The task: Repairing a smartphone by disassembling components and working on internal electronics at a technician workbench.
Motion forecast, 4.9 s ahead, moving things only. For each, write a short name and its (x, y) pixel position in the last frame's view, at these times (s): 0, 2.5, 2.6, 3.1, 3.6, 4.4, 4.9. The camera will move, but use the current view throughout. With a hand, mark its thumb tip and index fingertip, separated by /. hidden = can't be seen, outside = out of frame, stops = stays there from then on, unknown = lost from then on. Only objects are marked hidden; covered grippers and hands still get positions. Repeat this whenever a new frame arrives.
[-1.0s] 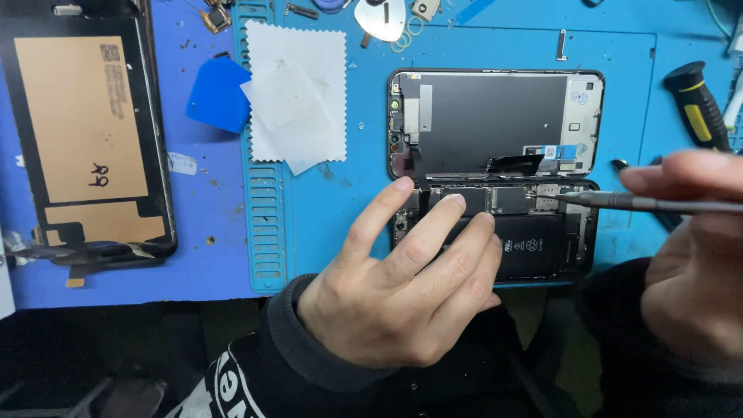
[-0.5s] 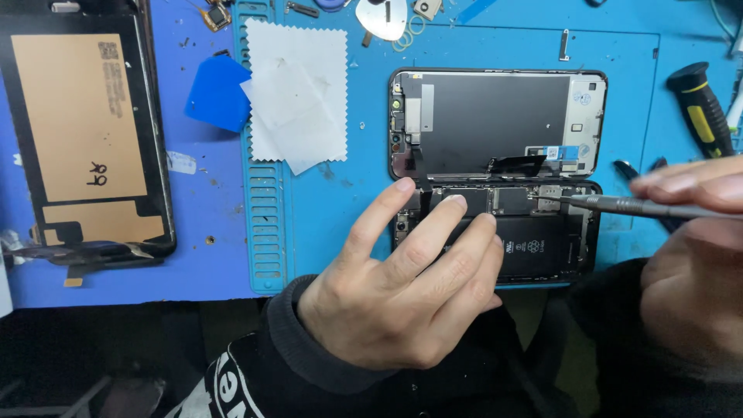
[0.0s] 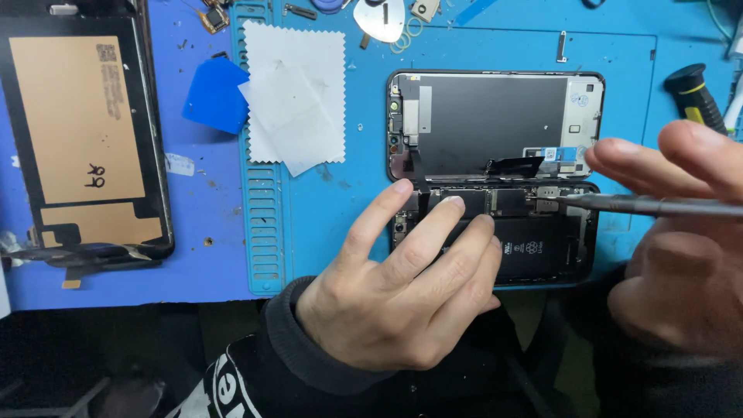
gray precision screwdriver with red cap: (656, 207) hidden (687, 12) (684, 24) (742, 8) (718, 6) (727, 101)
left hand: (495, 284)/(491, 247) (505, 289)/(499, 244) (505, 288)/(499, 245) (505, 293)/(497, 246) (501, 297)/(497, 249) stops

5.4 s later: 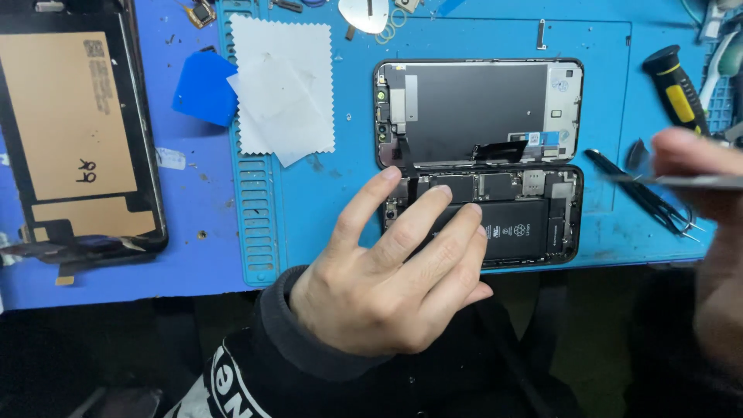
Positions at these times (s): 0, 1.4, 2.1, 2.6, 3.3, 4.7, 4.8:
gray precision screwdriver with red cap: (691, 182) (617, 198) (611, 207) (609, 210) (604, 204) (608, 206) (601, 195)
left hand: (477, 284)/(476, 236) (463, 278)/(451, 246) (465, 275)/(450, 244) (461, 268)/(448, 245) (464, 275)/(452, 248) (467, 286)/(463, 245) (468, 287)/(466, 243)
right hand: (696, 230)/(673, 163) (579, 187)/(587, 192) (562, 194)/(584, 165) (563, 205)/(604, 183) (640, 204)/(638, 170) (626, 224)/(690, 177) (633, 236)/(693, 179)

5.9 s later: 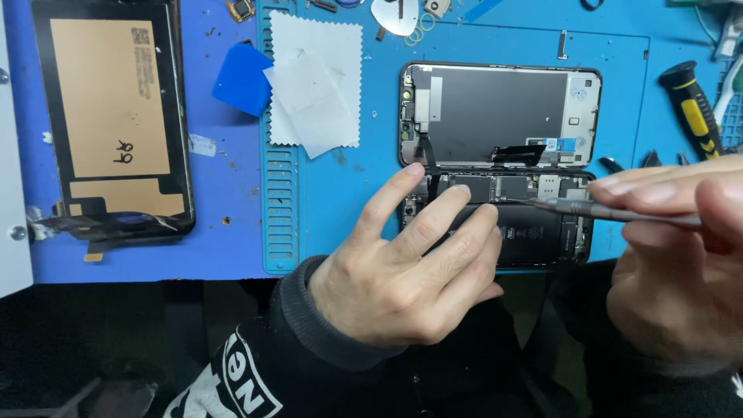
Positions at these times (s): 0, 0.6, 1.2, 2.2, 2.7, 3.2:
gray precision screwdriver with red cap: (621, 215) (615, 208) (612, 216) (656, 200) (694, 107) (720, 44)
left hand: (481, 280)/(486, 235) (481, 281)/(480, 240) (479, 281)/(478, 240) (483, 285)/(477, 240) (480, 285)/(486, 239) (503, 292)/(500, 246)
right hand: (645, 210)/(702, 193) (625, 222)/(706, 162) (644, 220)/(689, 190) (626, 188)/(647, 168) unknown

